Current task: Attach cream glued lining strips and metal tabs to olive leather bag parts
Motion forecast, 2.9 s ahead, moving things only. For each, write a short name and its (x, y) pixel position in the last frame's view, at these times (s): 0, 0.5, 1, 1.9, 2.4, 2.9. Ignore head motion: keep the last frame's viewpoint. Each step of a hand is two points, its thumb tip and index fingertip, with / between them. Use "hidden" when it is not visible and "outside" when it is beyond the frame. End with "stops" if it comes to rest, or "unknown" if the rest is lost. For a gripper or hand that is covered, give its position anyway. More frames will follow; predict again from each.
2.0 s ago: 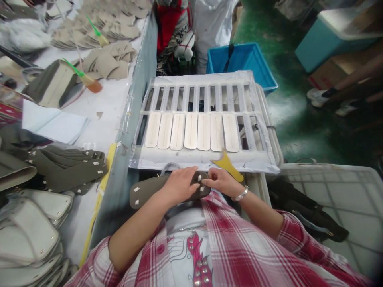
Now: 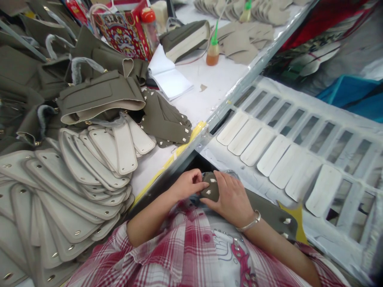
olive leather bag with metal tabs: (247, 209) (247, 199) (246, 205) (250, 211) (262, 219) (259, 219)
left hand: (209, 184)/(200, 183) (208, 181)/(199, 181) (209, 184)/(199, 182) (213, 181)/(215, 178) (254, 224)/(259, 191) (252, 231)/(262, 203)
right hand: (204, 197)/(213, 174) (205, 190)/(211, 172) (206, 200)/(214, 172) (211, 204)/(216, 179) (311, 217)/(296, 201) (260, 238)/(264, 201)

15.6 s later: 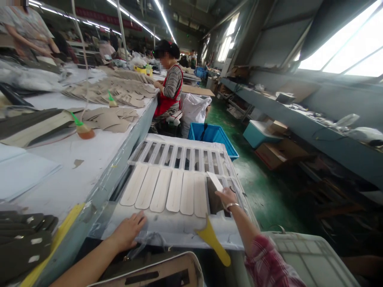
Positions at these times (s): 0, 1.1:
cream lining strip: (216, 183) outside
left hand: (133, 241)/(147, 219) outside
right hand: (213, 194)/(218, 186) outside/(192, 239)

